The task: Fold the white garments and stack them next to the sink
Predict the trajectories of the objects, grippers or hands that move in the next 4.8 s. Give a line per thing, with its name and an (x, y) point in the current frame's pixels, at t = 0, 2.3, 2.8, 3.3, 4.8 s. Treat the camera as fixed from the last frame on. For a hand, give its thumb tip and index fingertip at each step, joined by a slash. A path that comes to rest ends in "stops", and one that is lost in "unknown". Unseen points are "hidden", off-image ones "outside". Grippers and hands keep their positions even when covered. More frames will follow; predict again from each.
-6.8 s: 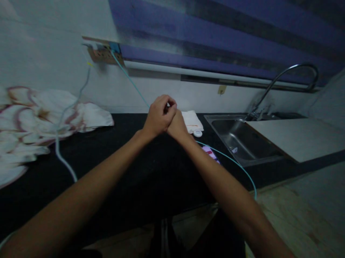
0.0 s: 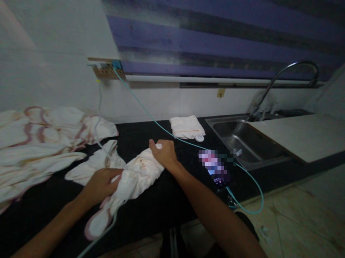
loose white garment with pink trim: (129, 181) (145, 185) (148, 184) (142, 170) (136, 177)
left hand: (125, 174)/(123, 183) (154, 195)/(159, 184) (156, 173)/(157, 158) (139, 161)/(139, 153) (180, 194)/(180, 190)
right hand: (149, 142)/(154, 152) (154, 161)/(146, 158) (147, 235)/(146, 213) (166, 205)/(163, 202) (186, 210)/(181, 197)

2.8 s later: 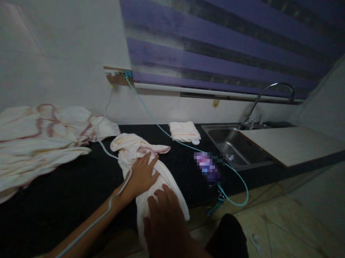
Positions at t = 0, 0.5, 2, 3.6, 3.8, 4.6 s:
loose white garment with pink trim: (148, 178) (143, 165) (140, 168) (153, 173) stops
left hand: (155, 170)/(157, 157) (141, 157)/(140, 151) (177, 184)/(176, 184) (190, 166)/(184, 172) (188, 151)/(181, 152) (178, 164)/(167, 166)
right hand: (146, 220)/(146, 200) (163, 197)/(161, 194) (181, 199)/(178, 187) (170, 214)/(174, 181) (179, 210)/(186, 180) (192, 195)/(188, 179)

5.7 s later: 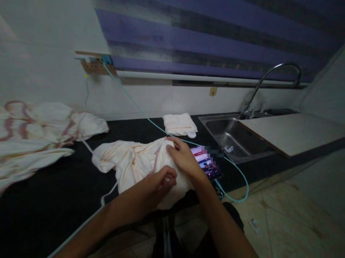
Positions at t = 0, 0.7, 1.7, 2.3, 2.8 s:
loose white garment with pink trim: (144, 166) (140, 165) (149, 172) (150, 169) (148, 168)
left hand: (170, 173)/(171, 180) (165, 181)/(167, 180) (176, 144)/(174, 142) (190, 175)/(187, 155) (176, 163)/(174, 158)
right hand: (170, 147)/(166, 138) (177, 164)/(173, 156) (179, 204)/(176, 183) (179, 209)/(178, 184) (177, 172)/(173, 164)

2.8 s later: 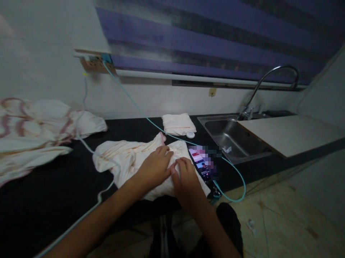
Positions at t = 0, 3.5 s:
loose white garment with pink trim: (146, 168) (127, 191)
left hand: (173, 163)/(172, 158) (118, 225)/(137, 210)
right hand: (174, 172)/(170, 164) (167, 155)/(168, 145)

